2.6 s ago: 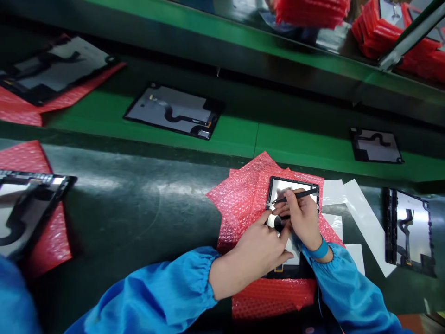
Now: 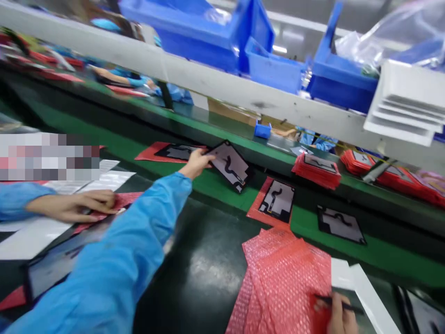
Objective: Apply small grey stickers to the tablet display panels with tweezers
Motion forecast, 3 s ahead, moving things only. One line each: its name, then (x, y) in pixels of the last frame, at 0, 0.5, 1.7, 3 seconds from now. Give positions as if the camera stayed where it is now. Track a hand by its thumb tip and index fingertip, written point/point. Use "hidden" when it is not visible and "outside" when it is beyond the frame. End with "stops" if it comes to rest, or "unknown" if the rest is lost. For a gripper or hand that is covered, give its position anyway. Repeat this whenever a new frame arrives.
black tweezers: (339, 304) outside outside (347, 296)
tablet display panel with flex cable: (228, 166) (302, 320) (315, 305) (315, 305)
left hand: (219, 151)/(217, 151) (289, 257)/(280, 247) outside outside
right hand: (334, 291)/(328, 297) (366, 331)/(350, 332) outside (344, 286)/(338, 297)

